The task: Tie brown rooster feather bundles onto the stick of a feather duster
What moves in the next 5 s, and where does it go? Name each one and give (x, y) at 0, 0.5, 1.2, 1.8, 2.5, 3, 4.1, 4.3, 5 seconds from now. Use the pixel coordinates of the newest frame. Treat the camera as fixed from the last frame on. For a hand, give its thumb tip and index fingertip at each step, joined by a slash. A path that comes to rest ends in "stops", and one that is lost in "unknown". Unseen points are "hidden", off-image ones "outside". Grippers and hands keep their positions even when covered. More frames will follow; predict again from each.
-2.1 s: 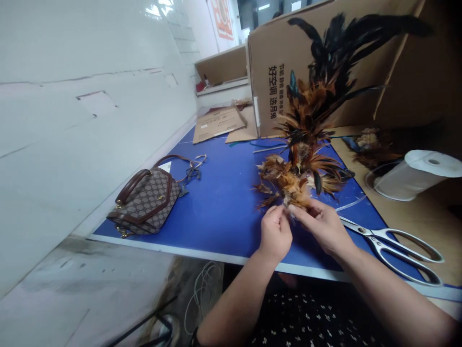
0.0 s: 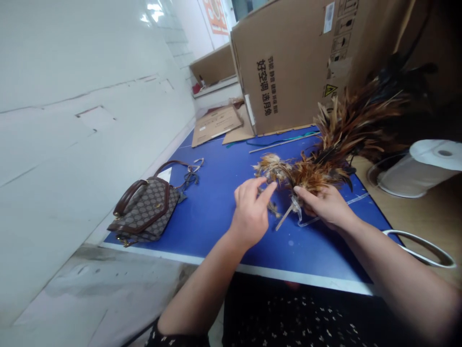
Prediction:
rooster feather duster: (343, 135) (328, 138) (315, 133) (298, 131) (283, 133) (285, 106) (302, 113) (301, 114) (289, 119)
left hand: (266, 202)/(278, 188) (294, 213)/(299, 224) (294, 213)/(295, 223) unknown
right hand: (295, 189)/(306, 199) (293, 197)/(303, 209) (290, 196)/(298, 207) (261, 201)/(261, 202) (274, 175)/(285, 184) (296, 188)/(298, 195) (291, 193)/(296, 192) (292, 193)/(296, 191) (281, 216)/(283, 210)

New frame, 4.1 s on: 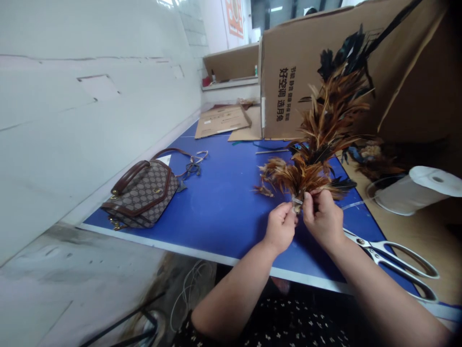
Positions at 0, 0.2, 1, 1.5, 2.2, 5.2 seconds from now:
rooster feather duster: (328, 123) (328, 124) (315, 126) (307, 121) (329, 118) (339, 126)
left hand: (300, 208)/(299, 217) (298, 210)/(299, 221) (285, 205)/(292, 212) (289, 203)/(290, 213) (295, 208)/(295, 220) (304, 225)/(298, 236)
right hand: (305, 196)/(309, 196) (305, 197)/(308, 195) (293, 217)/(295, 212) (298, 215)/(299, 221) (301, 214)/(298, 219) (310, 222)/(320, 235)

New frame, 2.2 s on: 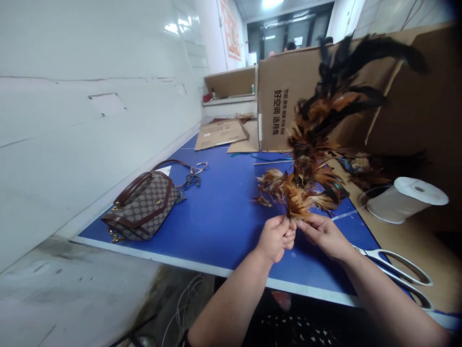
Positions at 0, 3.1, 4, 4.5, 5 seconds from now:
rooster feather duster: (318, 135) (326, 142) (304, 145) (327, 150) (315, 150)
left hand: (292, 217)/(292, 229) (300, 233)/(295, 244) (293, 219)/(293, 232) (299, 220)/(300, 232) (297, 217)/(294, 229)
right hand: (297, 223)/(295, 228) (306, 230)/(316, 243) (299, 225)/(292, 224) (304, 222)/(304, 232) (297, 221)/(296, 230)

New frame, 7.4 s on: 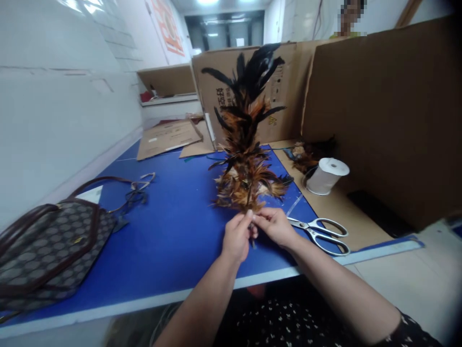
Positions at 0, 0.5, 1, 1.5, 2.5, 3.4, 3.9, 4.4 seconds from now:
rooster feather duster: (245, 137) (244, 137) (252, 131) (252, 128) (255, 133) (257, 137) (263, 129) (255, 130)
right hand: (251, 216)/(252, 226) (249, 217)/(251, 228) (251, 210)/(252, 218) (256, 217)/(254, 222) (255, 214)/(258, 223) (254, 213)/(256, 223) (250, 213)/(253, 221) (253, 209)/(255, 215)

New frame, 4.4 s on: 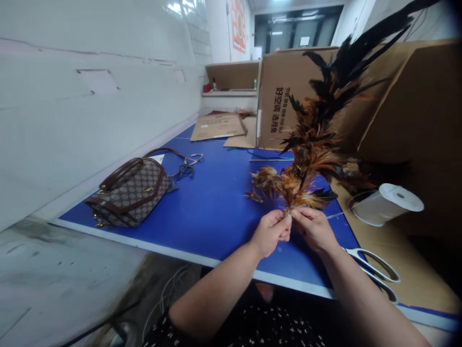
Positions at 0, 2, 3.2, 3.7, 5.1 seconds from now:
rooster feather duster: (318, 135) hidden (316, 123) (306, 126) (290, 139)
left hand: (292, 217)/(287, 224) (303, 227)/(301, 231) (286, 211)/(285, 218) (286, 212)/(284, 219) (288, 211)/(284, 208)

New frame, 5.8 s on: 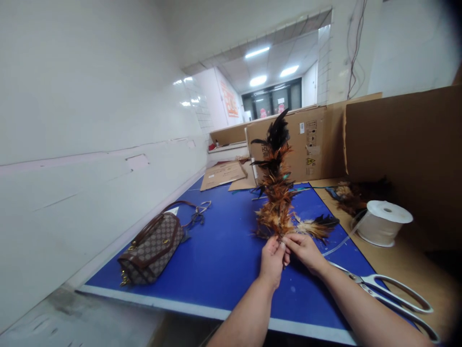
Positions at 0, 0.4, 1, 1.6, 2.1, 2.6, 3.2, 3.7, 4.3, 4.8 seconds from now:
rooster feather duster: (276, 178) (277, 180) (277, 183) (277, 184) (277, 185) (279, 185) (275, 186) (275, 186) (275, 185) (272, 193)
left hand: (286, 242)/(284, 242) (287, 243)/(285, 244) (288, 244)/(287, 245) (287, 243)/(286, 244) (287, 244)/(286, 244) (286, 246)/(286, 244) (282, 239)/(284, 244) (282, 239)/(283, 245) (281, 239)/(283, 243) (247, 209)/(245, 205)

